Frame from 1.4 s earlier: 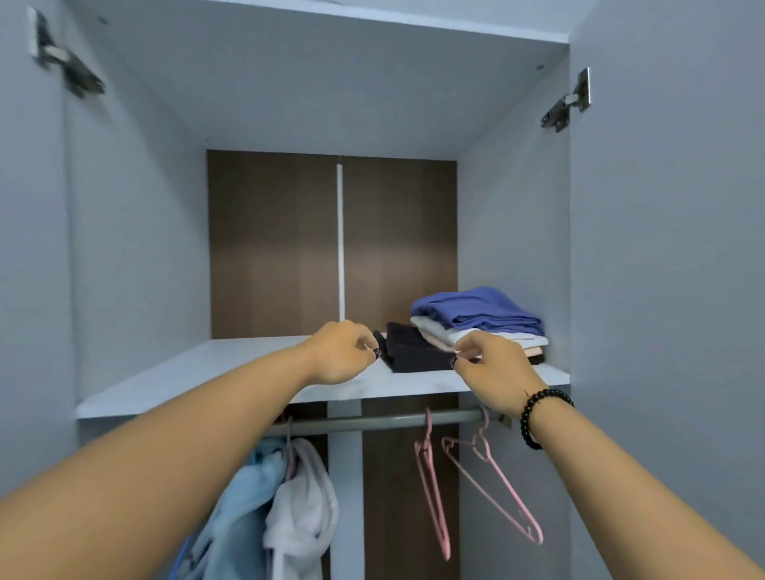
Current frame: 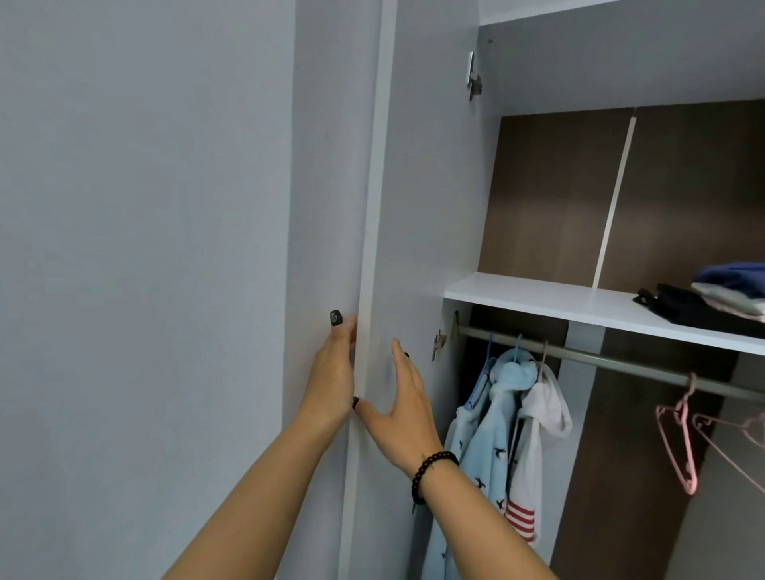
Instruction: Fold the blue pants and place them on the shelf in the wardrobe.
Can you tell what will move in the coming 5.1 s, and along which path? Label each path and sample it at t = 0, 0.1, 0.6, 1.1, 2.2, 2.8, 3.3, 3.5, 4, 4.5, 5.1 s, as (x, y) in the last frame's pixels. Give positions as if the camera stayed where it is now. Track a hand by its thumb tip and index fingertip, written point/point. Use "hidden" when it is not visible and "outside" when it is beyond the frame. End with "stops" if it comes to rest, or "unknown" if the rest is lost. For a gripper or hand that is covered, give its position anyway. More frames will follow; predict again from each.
plain white wardrobe door: (409, 287) (407, 292) (418, 308) (500, 307) (543, 309) (538, 312) (584, 337) stops
left hand: (339, 312)/(376, 313) (338, 318)/(383, 323) (399, 376)/(396, 338) (550, 392)/(495, 310) (647, 362)/(575, 309) (642, 355)/(575, 307) (645, 393)/(607, 327) outside/(764, 386) outside outside outside
right hand: (354, 396)/(395, 336) (344, 402)/(391, 343) (366, 424)/(412, 352) (501, 448)/(501, 395) (698, 492)/(698, 456) outside outside outside unknown

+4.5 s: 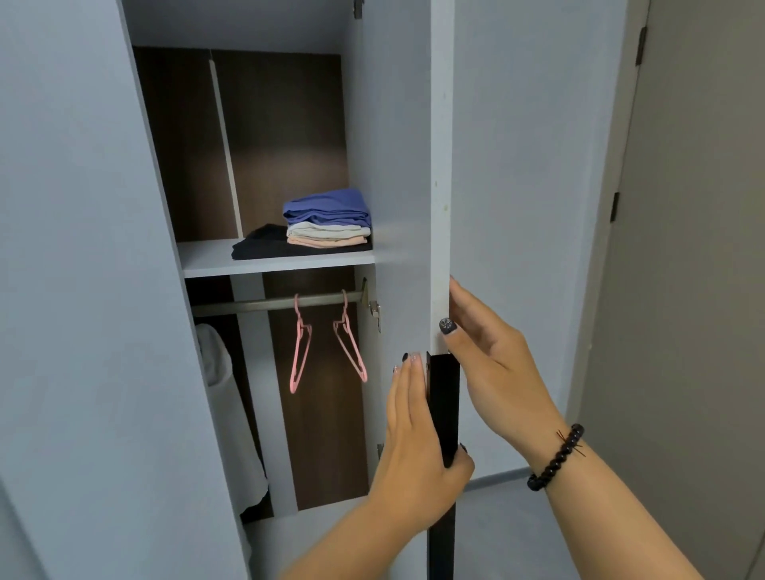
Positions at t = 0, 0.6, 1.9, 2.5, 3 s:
white wardrobe door with black handle: (412, 287) (290, 303) (259, 267) (266, 272) (255, 267)
left hand: (462, 444)/(419, 352) (311, 443)/(274, 364) (198, 352)/(120, 335) (210, 367)/(148, 340) (158, 376)/(131, 340)
right hand: (444, 325)/(440, 272) (275, 362)/(274, 286) (191, 322)/(185, 268) (202, 322)/(196, 270) (183, 317)/(201, 277)

